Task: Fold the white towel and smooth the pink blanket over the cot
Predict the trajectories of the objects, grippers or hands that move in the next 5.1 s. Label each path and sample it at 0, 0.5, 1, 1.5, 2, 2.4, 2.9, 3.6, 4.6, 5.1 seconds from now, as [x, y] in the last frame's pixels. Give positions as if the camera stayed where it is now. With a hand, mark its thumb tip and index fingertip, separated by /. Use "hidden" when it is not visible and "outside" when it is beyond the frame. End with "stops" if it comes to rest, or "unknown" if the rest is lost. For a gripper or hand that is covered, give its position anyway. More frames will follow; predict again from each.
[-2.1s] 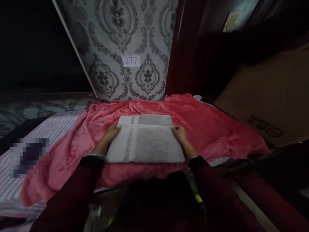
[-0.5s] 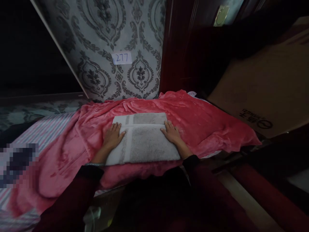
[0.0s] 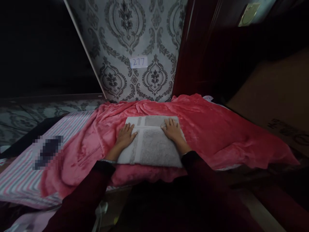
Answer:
left hand: [136, 133]/[133, 126] [144, 125]/[142, 120] [143, 125]/[141, 120] [135, 123]/[134, 120] [129, 123]/[128, 122] [129, 123]/[128, 124] [130, 128]/[130, 127] [148, 146]/[146, 135] [137, 135]/[138, 127] [146, 133]/[144, 125]
right hand: [162, 126]/[165, 119] [162, 127]/[166, 121] [153, 121]/[155, 115] [164, 122]/[168, 117] [176, 122]/[178, 123] [177, 123]/[177, 124] [180, 130]/[181, 129] [159, 143]/[160, 134] [169, 135]/[170, 127] [164, 133]/[166, 126]

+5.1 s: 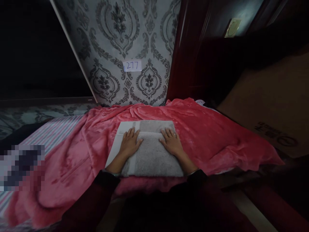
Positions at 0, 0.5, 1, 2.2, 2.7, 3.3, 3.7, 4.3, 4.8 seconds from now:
left hand: [141, 139]/[138, 131] [140, 132]/[138, 125] [132, 127]/[129, 123] [130, 151]/[128, 140] [118, 155]/[115, 145] [119, 132]/[117, 131] [122, 132]/[119, 125] [121, 134]/[119, 130] [117, 133]/[117, 128]
right hand: [160, 139]/[161, 131] [156, 131]/[158, 124] [162, 127]/[164, 123] [167, 151]/[167, 141] [174, 154]/[174, 144] [172, 136]/[172, 128] [168, 135]/[169, 126] [169, 137]/[172, 131] [172, 135]/[175, 130]

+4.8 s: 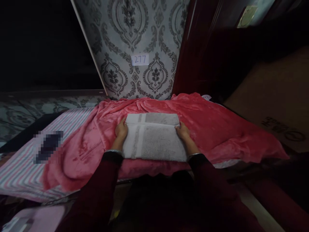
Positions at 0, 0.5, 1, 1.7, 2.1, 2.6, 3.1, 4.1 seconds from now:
left hand: [125, 123]/[124, 119] [125, 123]/[125, 120] [127, 123]/[125, 120] [134, 125]/[131, 117] [137, 129]/[133, 123] [128, 126]/[124, 121] [129, 131]/[128, 131] [122, 140]/[127, 129]

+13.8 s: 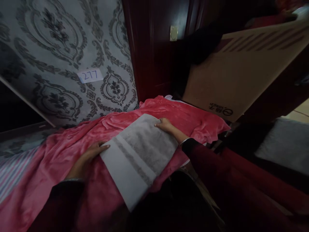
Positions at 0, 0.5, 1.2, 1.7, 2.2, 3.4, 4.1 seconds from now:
folded grey and white towel: [139, 153] [144, 123] [297, 125] outside outside outside outside
left hand: [112, 145]/[109, 146] [107, 137]/[104, 137] [224, 162]/[208, 141] outside outside unknown
right hand: [155, 125]/[156, 123] [158, 88]/[160, 80] outside outside outside outside outside

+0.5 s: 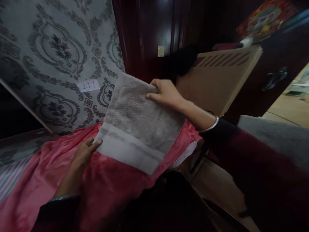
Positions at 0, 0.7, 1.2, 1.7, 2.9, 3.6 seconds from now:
folded grey and white towel: [138, 124] [236, 118] outside outside [295, 141] [303, 139]
left hand: [105, 138]/[101, 139] [198, 150]/[189, 137] [286, 162]/[267, 150] outside/[299, 156] unknown
right hand: [147, 95]/[148, 90] [277, 50]/[284, 40] outside outside outside outside

